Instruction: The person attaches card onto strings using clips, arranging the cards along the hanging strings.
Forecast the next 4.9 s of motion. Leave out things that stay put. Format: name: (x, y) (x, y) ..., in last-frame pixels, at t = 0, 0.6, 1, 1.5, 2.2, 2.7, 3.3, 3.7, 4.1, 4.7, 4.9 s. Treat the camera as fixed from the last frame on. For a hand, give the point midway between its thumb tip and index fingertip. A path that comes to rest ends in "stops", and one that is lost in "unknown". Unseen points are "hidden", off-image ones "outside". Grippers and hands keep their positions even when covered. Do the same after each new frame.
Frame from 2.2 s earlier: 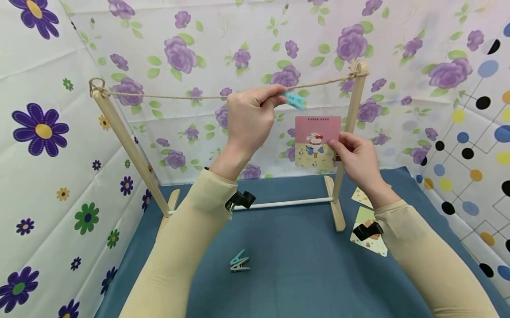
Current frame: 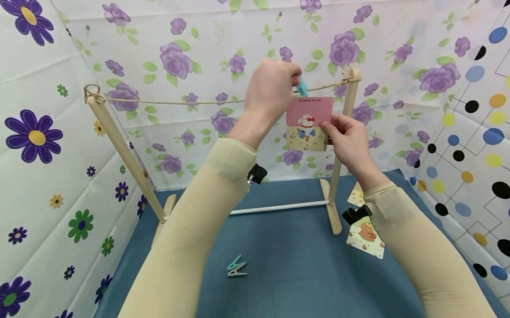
light blue clothespin: (302, 87) (302, 90) (304, 91) (307, 93) (309, 94) (307, 97) stops
left hand: (294, 81) (295, 87) (295, 87) (296, 91) (302, 90) (308, 74) (302, 77) (297, 86) (295, 91) (296, 97) (296, 102)
right hand: (316, 121) (315, 120) (314, 118) (314, 118) (314, 119) (321, 122) (323, 130) (324, 132) (326, 137) (329, 144) (328, 145)

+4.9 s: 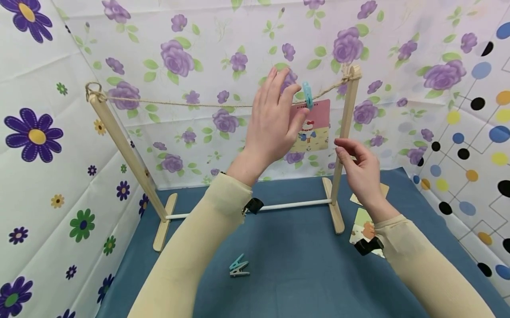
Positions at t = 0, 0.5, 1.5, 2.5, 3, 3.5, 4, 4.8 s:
left hand: (299, 100) (293, 111) (262, 166) (245, 195) (240, 205) (233, 215) (227, 219) (218, 229)
right hand: (331, 144) (332, 148) (336, 166) (338, 179) (340, 183) (346, 187) (354, 190) (365, 197)

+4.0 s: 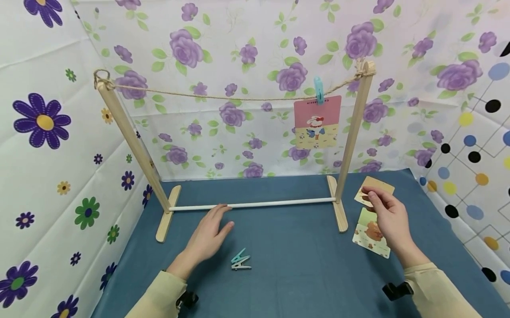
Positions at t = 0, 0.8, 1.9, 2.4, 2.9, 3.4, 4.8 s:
left hand: (231, 213) (222, 223) (218, 226) (218, 228) (220, 229) (222, 230) (235, 234)
right hand: (361, 189) (371, 197) (375, 215) (374, 221) stops

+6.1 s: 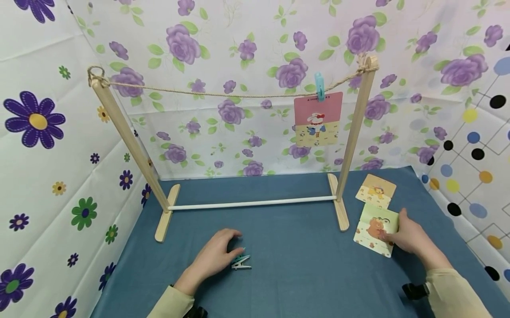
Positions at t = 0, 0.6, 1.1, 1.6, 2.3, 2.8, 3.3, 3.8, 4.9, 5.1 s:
teal clothespin: (239, 257) (239, 257) (239, 257) (240, 250) (238, 248) (239, 247) (238, 245) (236, 242) (228, 237) (226, 236)
left hand: (241, 240) (245, 247) (244, 245) (247, 247) (241, 245) (240, 250) (237, 249) (236, 246) (230, 236) (228, 236)

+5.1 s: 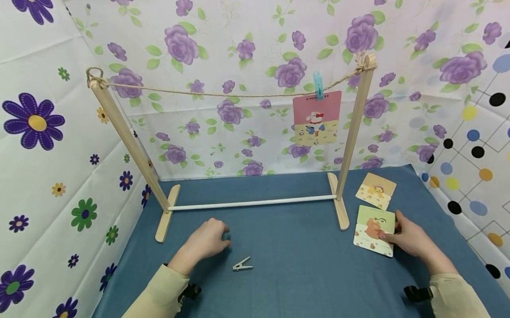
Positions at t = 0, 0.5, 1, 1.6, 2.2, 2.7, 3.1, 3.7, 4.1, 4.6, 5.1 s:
green bear card: (375, 231) (375, 229) (377, 225) (376, 220) (372, 218) (364, 218) (358, 217) (344, 217) (334, 214) (322, 210) (309, 202)
teal clothespin: (226, 236) (226, 237) (227, 235) (229, 233) (230, 229) (230, 219) (231, 212) (230, 210) (229, 207) (230, 203) (232, 195)
left hand: (229, 236) (228, 238) (229, 235) (231, 231) (231, 227) (231, 219) (229, 212) (228, 209) (227, 206) (227, 203) (228, 196)
right hand: (381, 219) (381, 217) (381, 219) (381, 217) (376, 216) (368, 216) (361, 216) (347, 214) (338, 212) (326, 208) (315, 202)

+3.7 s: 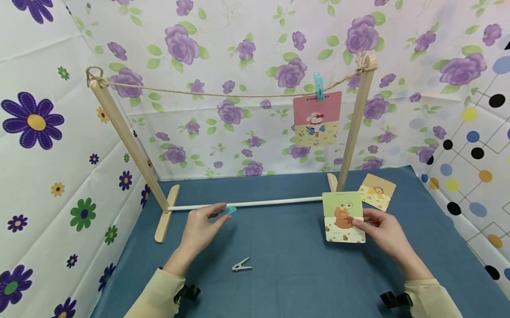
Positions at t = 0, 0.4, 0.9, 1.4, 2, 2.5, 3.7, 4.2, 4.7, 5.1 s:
green bear card: (343, 217) (333, 215) (321, 210) (309, 203) (299, 194) (290, 188) (275, 176) (272, 168) (264, 162) (260, 155)
teal clothespin: (229, 210) (228, 207) (229, 203) (231, 195) (230, 184) (225, 173) (227, 150) (226, 139) (228, 112) (225, 86)
left hand: (227, 209) (226, 206) (227, 203) (228, 196) (225, 186) (220, 176) (221, 153) (219, 142) (219, 115) (218, 89)
right hand: (347, 215) (338, 213) (326, 209) (315, 202) (304, 194) (295, 188) (281, 175) (277, 168) (271, 162) (267, 155)

